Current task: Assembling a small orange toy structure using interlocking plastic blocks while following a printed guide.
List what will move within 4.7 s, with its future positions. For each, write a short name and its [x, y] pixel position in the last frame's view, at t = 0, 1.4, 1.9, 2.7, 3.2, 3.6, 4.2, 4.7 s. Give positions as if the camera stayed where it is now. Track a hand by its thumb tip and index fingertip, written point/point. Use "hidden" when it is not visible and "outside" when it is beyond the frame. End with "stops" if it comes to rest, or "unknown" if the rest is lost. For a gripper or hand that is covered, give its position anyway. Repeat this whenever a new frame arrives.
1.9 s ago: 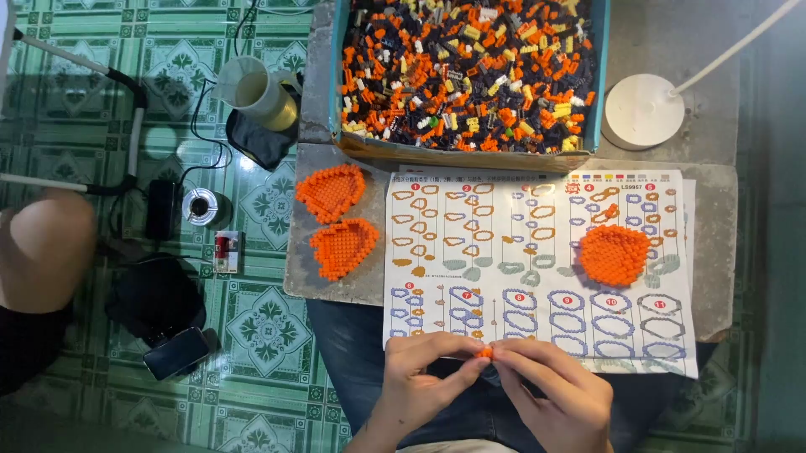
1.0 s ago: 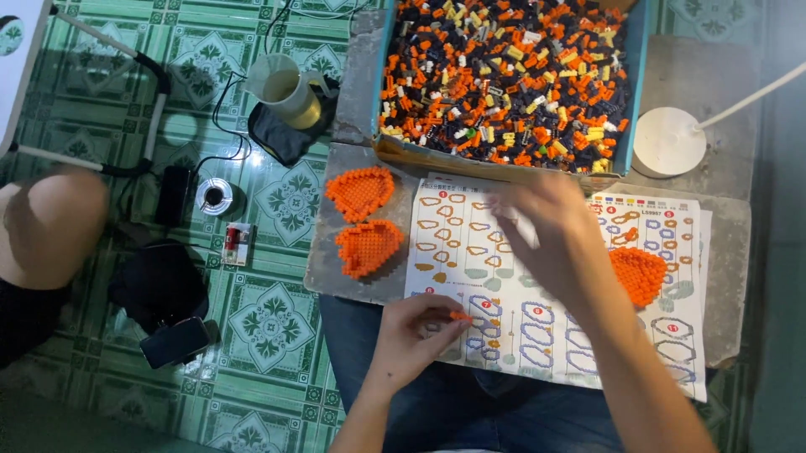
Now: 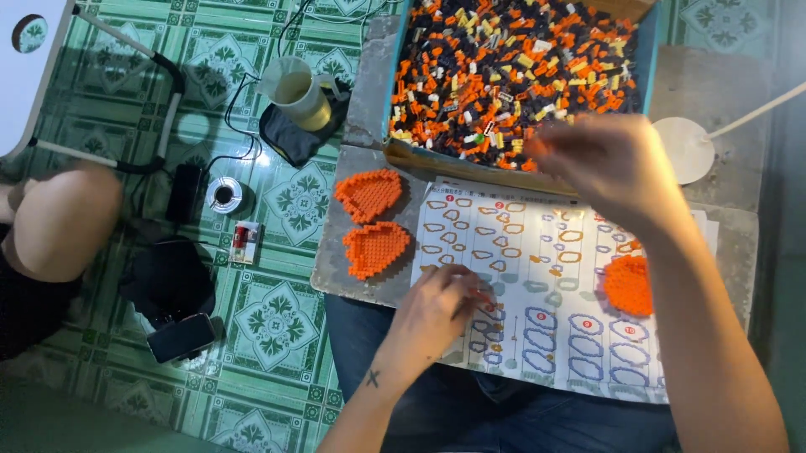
small orange brick: [535, 147] [581, 275] stops
left hand: [472, 303]/[478, 286] [420, 111]/[423, 102] [425, 105]/[421, 99] [438, 113]/[445, 113] [437, 122]/[440, 120] [440, 130]/[443, 122] [420, 106]/[434, 94] [414, 116]/[419, 111]
right hand: [536, 163]/[538, 140] [618, 337]/[616, 311] [627, 347]/[630, 324] [623, 347]/[624, 326] stops

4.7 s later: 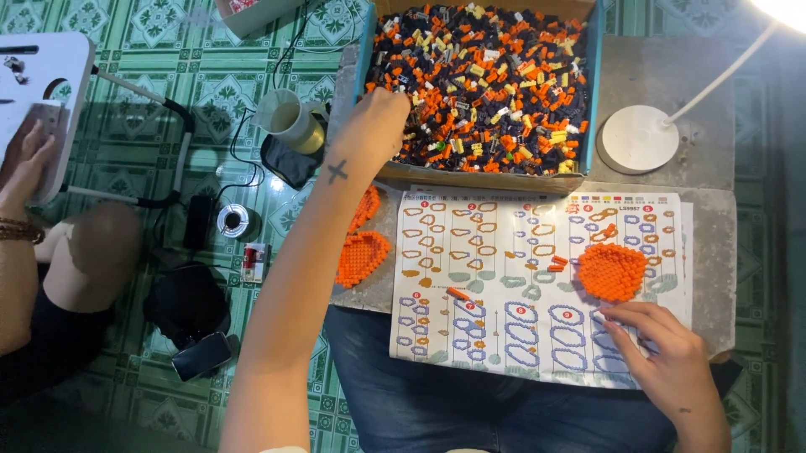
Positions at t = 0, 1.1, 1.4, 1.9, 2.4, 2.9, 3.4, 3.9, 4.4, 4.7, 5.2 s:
handful of small orange bricks: hidden hidden [553, 73] [562, 63] [572, 52] [563, 60] [555, 67] [547, 75] [544, 91] [543, 101] [537, 96]
left hand: [385, 134]/[389, 129] [500, 168]/[503, 173] [498, 71]/[500, 76] [502, 52]/[502, 51] [480, 52]/[491, 40] [508, 97]/[508, 91] [512, 81]/[506, 88] [474, 80]/[479, 84] [479, 96]/[473, 96] [475, 90]/[495, 97] [493, 90]/[511, 89]
right hand: [609, 334]/[607, 314] [544, 100]/[548, 85] [559, 81]/[555, 67] [547, 87]/[536, 68] [580, 49]/[582, 30] [554, 102]/[542, 81] [570, 76]/[552, 82] [560, 81]/[552, 84] [542, 111]/[541, 98] [546, 92]/[539, 96] [553, 97]/[542, 93]

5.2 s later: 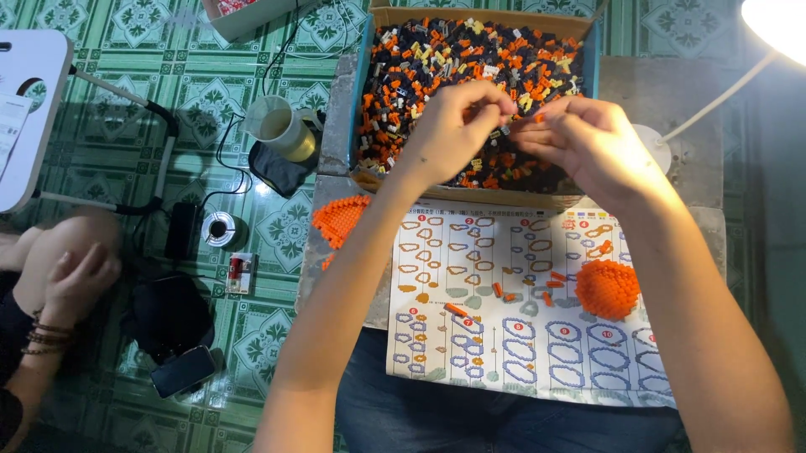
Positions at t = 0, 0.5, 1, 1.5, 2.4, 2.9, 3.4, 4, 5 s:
handful of small orange bricks: [539, 120] hidden hidden hidden hidden [523, 136] [512, 132] [499, 126] hidden
left hand: [498, 112]/[515, 112] [482, 129]/[480, 141] [434, 167]/[430, 167] [453, 126]/[442, 146] [445, 152]/[438, 154] [436, 98]/[424, 137] [442, 168]/[431, 170] [412, 96]/[401, 122] [427, 130]/[436, 128]
right hand: [555, 121]/[544, 116] [550, 160]/[538, 153] [541, 152]/[540, 143] [547, 136]/[527, 137] [527, 155]/[524, 140] [527, 120]/[501, 123] [470, 146]/[456, 148] [510, 107]/[493, 108] [465, 127]/[461, 136]

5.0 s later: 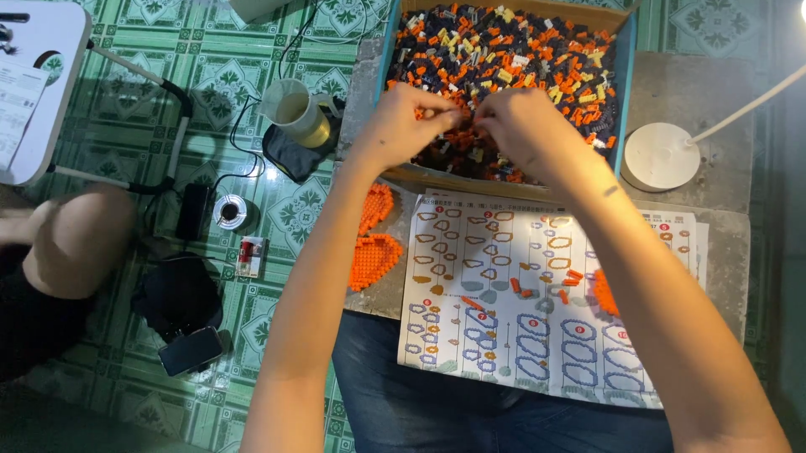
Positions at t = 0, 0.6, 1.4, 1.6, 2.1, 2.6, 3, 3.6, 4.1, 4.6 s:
handful of small orange bricks: hidden hidden hidden hidden [517, 131] [521, 154] [542, 170] [589, 314] [527, 310] [546, 317]
left hand: [449, 119]/[458, 117] [457, 105]/[467, 107] [498, 124]/[493, 122] [515, 104]/[499, 125] [464, 130]/[466, 134] [503, 156]/[493, 169] [467, 127]/[465, 133] [453, 159]/[447, 155] [455, 215]/[458, 216] [453, 144]/[454, 138]
right hand: [487, 117]/[482, 126] [498, 121]/[501, 136] [505, 82]/[470, 116] [517, 81]/[480, 105] [553, 85]/[494, 101] [542, 127]/[505, 119] [562, 148]/[524, 129] [606, 307]/[581, 278] [543, 293]/[513, 277] [561, 302]/[530, 290]

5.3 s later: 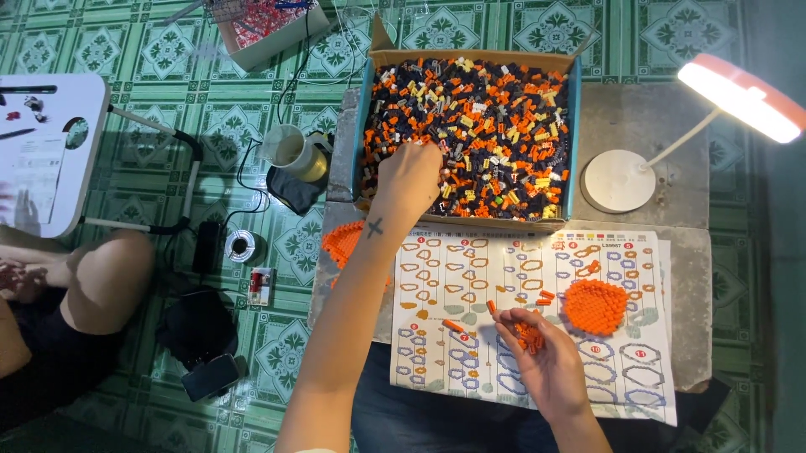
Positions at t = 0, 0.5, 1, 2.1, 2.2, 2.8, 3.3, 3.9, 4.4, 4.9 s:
handful of small orange bricks: [529, 336] [522, 331] [508, 325] [511, 336] [512, 335] [503, 319] [513, 327] [563, 339] [606, 329] [634, 348]
left hand: [426, 184]/[427, 176] [420, 183]/[424, 170] [485, 300]/[490, 280] [421, 156]/[417, 156] [422, 156]/[422, 144] [483, 297]/[490, 284] [401, 238]/[409, 226] [419, 148]/[413, 150] [470, 272]/[475, 262] [503, 327]/[505, 293]
right hand: [542, 321]/[512, 311] [538, 317]/[507, 305] [530, 307]/[499, 295] [528, 319]/[497, 309] [527, 320]/[497, 309] [527, 307]/[494, 294] [528, 310]/[497, 296] [576, 324]/[551, 307] [626, 319]/[603, 296] [654, 343]/[632, 313]

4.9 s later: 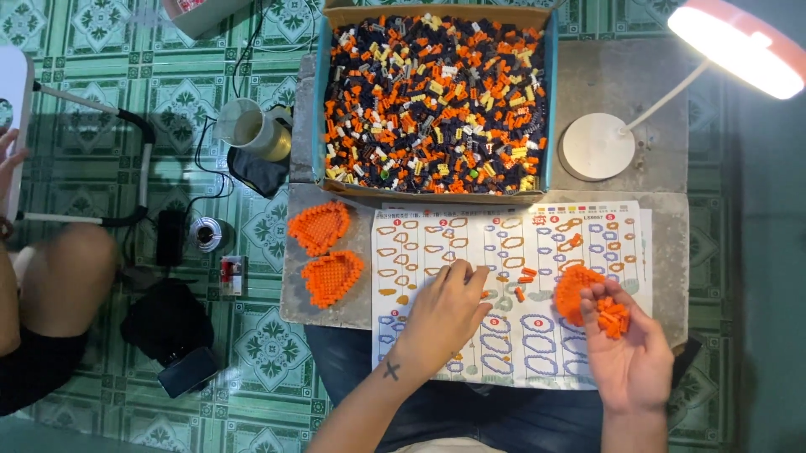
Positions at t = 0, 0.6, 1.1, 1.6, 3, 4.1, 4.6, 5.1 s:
round orange block assembly: [578, 293] [578, 293] [578, 293] [578, 293] [586, 326] [486, 355] [416, 301] [365, 254]
handful of small orange bricks: [612, 316] [572, 243] [559, 238] [559, 238] [577, 229] [571, 242] stops
left hand: [484, 306]/[484, 271] [446, 317]/[446, 282] [448, 322]/[461, 280] [473, 302]/[486, 266] [573, 268]/[586, 232] [476, 348]/[484, 318] [414, 304]/[408, 269] [359, 264]/[348, 237]
right hand: [632, 310]/[610, 282] [591, 237]/[574, 209] [596, 256]/[584, 230] [633, 233]/[590, 199] [615, 341]/[619, 314] [542, 349]/[526, 326] [552, 340]/[552, 314] [589, 336]/[593, 313]

